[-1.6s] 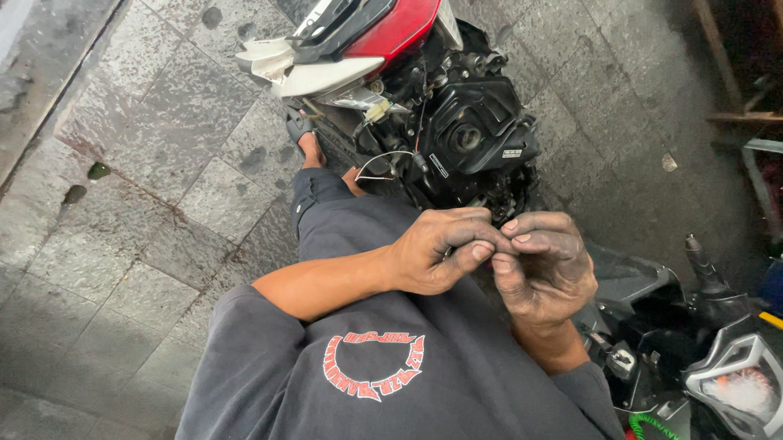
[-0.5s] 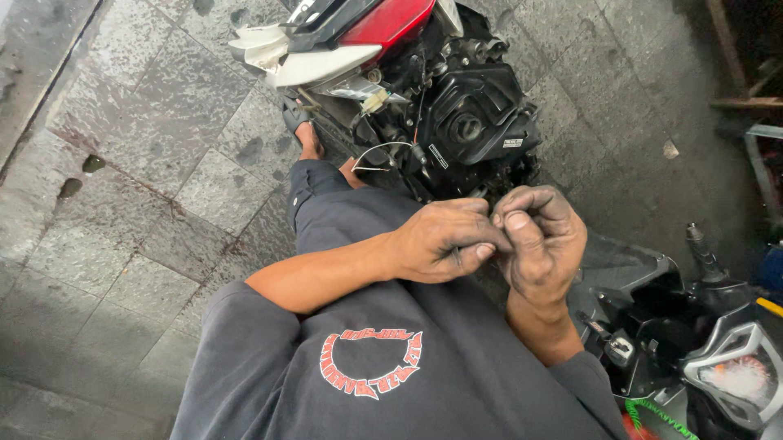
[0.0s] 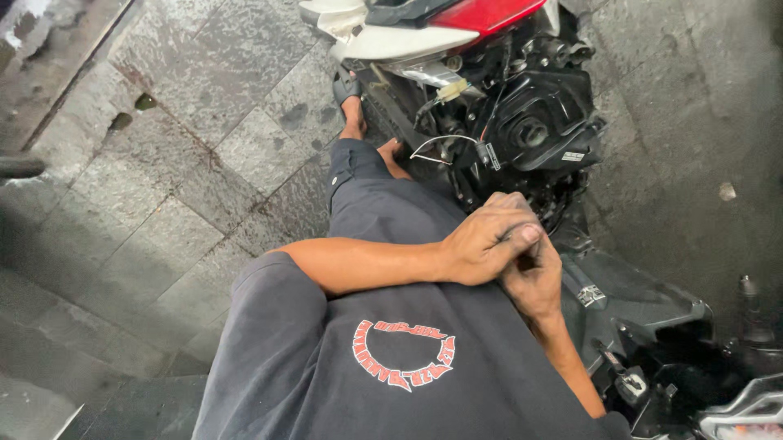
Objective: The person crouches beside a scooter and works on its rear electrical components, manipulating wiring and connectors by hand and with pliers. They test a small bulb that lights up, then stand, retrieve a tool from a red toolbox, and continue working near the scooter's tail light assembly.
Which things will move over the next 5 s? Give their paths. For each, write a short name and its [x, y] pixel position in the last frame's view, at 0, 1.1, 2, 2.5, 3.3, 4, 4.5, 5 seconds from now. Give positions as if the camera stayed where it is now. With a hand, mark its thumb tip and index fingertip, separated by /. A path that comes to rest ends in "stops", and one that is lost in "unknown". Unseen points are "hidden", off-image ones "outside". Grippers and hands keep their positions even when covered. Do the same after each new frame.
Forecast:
black-handled scissors: hidden [505, 165] [588, 174] [691, 147] [541, 185] [521, 172] [520, 130] [513, 91]
small bulb with socket and wires: [465, 145] [461, 165] [522, 161] [526, 151] [537, 144] [512, 141] [497, 120] [483, 84]
left hand: [533, 234]/[528, 246] [445, 177]/[451, 163] [515, 171]/[510, 164] [510, 162]/[509, 155] [519, 160]/[539, 133] [501, 149]/[510, 131] [490, 125]/[495, 118] [475, 87]/[489, 86]
right hand: [503, 245]/[509, 225] [476, 172]/[513, 154] [557, 170]/[606, 162] [671, 144]/[719, 144] [526, 224]/[549, 175] [514, 215]/[523, 160] [524, 188]/[540, 151] [521, 165]/[542, 97]

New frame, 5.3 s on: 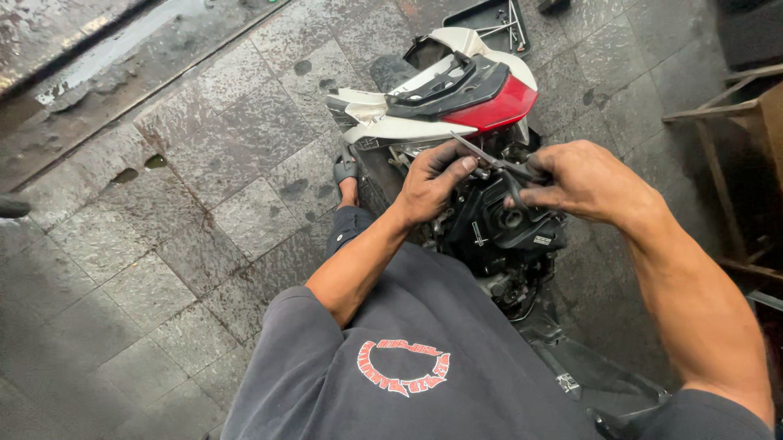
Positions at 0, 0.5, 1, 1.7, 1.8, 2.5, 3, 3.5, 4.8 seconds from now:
black-handled scissors: [502, 167] [474, 130] [488, 120] [506, 164] [504, 159] [508, 182] [508, 181] [508, 190] [676, 185]
small bulb with socket and wires: hidden hidden hidden [482, 147] hidden hidden hidden hidden [502, 186]
left hand: [471, 162]/[483, 162] [448, 128]/[465, 129] [452, 123]/[467, 133] [479, 152]/[487, 160] [478, 160]/[486, 159] [483, 179]/[496, 180] [481, 180]/[492, 180] [487, 184]/[498, 189] [490, 184]/[498, 189]
right hand: [512, 206]/[536, 184] [506, 171]/[523, 131] [521, 160]/[540, 121] [511, 205]/[529, 187] [516, 199]/[539, 175] [519, 222]/[542, 190] [531, 214]/[546, 182] [521, 230]/[538, 187] [639, 240]/[631, 212]

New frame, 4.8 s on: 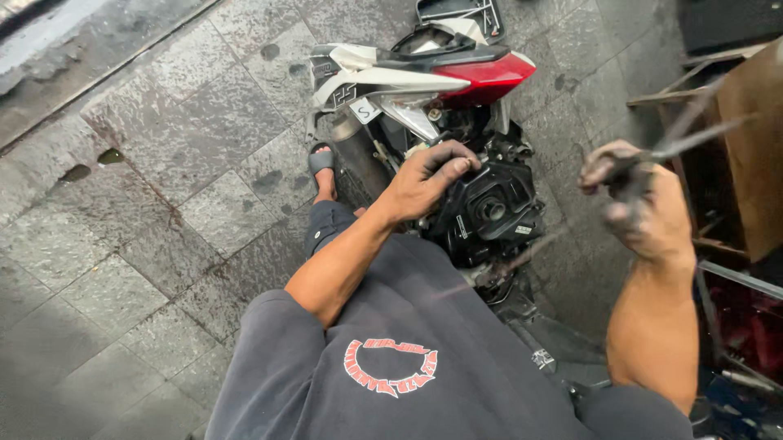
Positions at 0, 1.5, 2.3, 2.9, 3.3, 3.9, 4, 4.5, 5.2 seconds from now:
black-handled scissors: [651, 156] [498, 197] [570, 187] [510, 209] [492, 206] [503, 199] [503, 199] [503, 199] hidden
small bulb with socket and wires: [475, 165] [486, 197] [486, 202] [426, 187] [424, 190] [426, 180] [432, 171] [440, 170] [444, 169]
left hand: [462, 164]/[470, 169] [489, 202]/[482, 191] [499, 202]/[469, 207] [414, 178]/[422, 186] [416, 183]/[423, 190] [420, 175]/[427, 181] [429, 173]/[434, 176] [439, 168]/[438, 163] [441, 163]/[432, 164]
right hand: [615, 215]/[605, 187] [501, 225]/[516, 210] [561, 208]/[542, 214] [494, 215]/[506, 227] [469, 222]/[480, 225] [441, 156]/[446, 145] [443, 150]/[445, 142] [447, 165]/[449, 161] [449, 164]/[450, 154]

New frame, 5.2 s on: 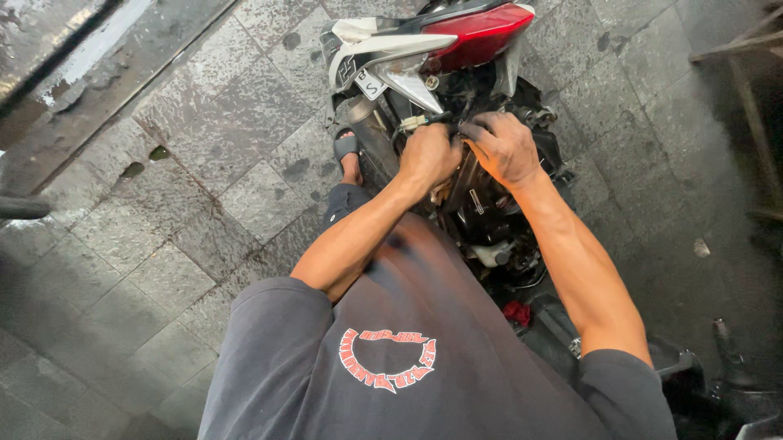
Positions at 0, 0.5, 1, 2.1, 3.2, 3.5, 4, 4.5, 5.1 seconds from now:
small bulb with socket and wires: [462, 144] [461, 147] [459, 152] [449, 143] [455, 160] [459, 161] [464, 161] [462, 161] [468, 156]
left hand: [458, 137]/[451, 139] [457, 130]/[445, 138] [453, 137]/[449, 130] [446, 137]/[441, 131] [451, 164]/[448, 149] [452, 160]/[454, 151] [454, 158]/[458, 152] [453, 154]/[458, 148] [460, 159]/[463, 150]
right hand: [467, 138]/[466, 127] [467, 133]/[471, 127] [462, 131]/[459, 133] [450, 126]/[447, 127] [458, 149]/[461, 149] [466, 155]/[466, 148] [470, 151]/[468, 157] [471, 161]/[476, 145] [474, 149]/[476, 146]

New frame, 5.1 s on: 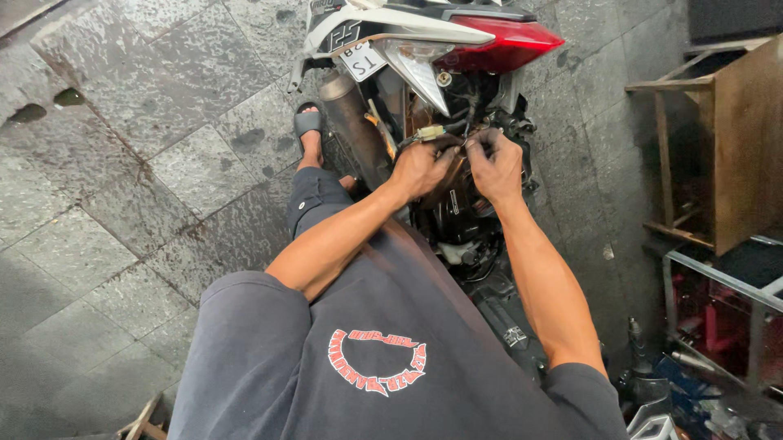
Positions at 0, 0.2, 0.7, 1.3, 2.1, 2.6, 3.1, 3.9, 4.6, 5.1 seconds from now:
small bulb with socket and wires: [464, 149] [463, 153] [466, 148] [466, 143] [465, 152] [448, 179] [450, 186] [447, 194] [434, 158] [450, 161]
left hand: [455, 152]/[458, 143] [457, 153]/[462, 142] [458, 149]/[461, 140] [457, 144]/[461, 135] [458, 145]/[456, 140] [454, 146]/[455, 148] [454, 151]/[452, 154] [445, 177]/[438, 181] [439, 169]/[434, 168] [452, 160]/[451, 135]
right hand: [471, 143]/[472, 141] [468, 146]/[467, 141] [476, 138]/[477, 137] [477, 135]/[480, 130] [472, 135]/[471, 136] [472, 133]/[466, 140] [468, 154]/[465, 155] [445, 199]/[446, 190] [502, 199]/[502, 198] [494, 197]/[503, 190]

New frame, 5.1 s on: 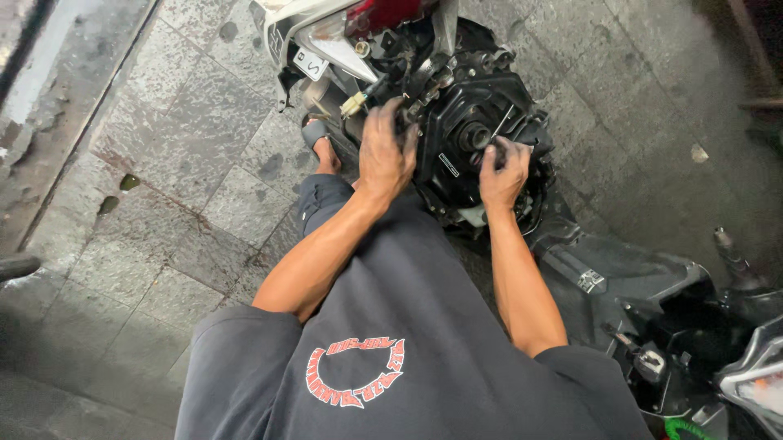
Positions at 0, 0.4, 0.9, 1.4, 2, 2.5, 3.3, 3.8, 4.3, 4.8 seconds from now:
small bulb with socket and wires: [410, 128] [432, 139] [423, 119] [413, 118] [413, 122] [422, 129] [423, 131] [425, 128] [431, 138] [423, 128]
roll of black electrical tape: [494, 152] [490, 133] [441, 114] [431, 108] [419, 106] [420, 112] [424, 107] [428, 104] [444, 92] [435, 109]
left hand: [413, 126]/[400, 101] [412, 109]/[413, 107] [413, 100]/[407, 101] [405, 100]/[404, 99] [403, 102]/[404, 99] [403, 101]/[408, 102] [405, 102]/[407, 105] [414, 105]/[419, 109] [415, 104]/[416, 93] [407, 104]/[408, 92]
right hand: [489, 145]/[498, 134] [481, 141]/[488, 133] [458, 116]/[441, 99] [449, 112]/[436, 103] [427, 111]/[418, 103] [433, 113]/[429, 112] [414, 111]/[418, 108] [419, 102]/[418, 92] [428, 103]/[438, 85] [424, 116]/[431, 109]

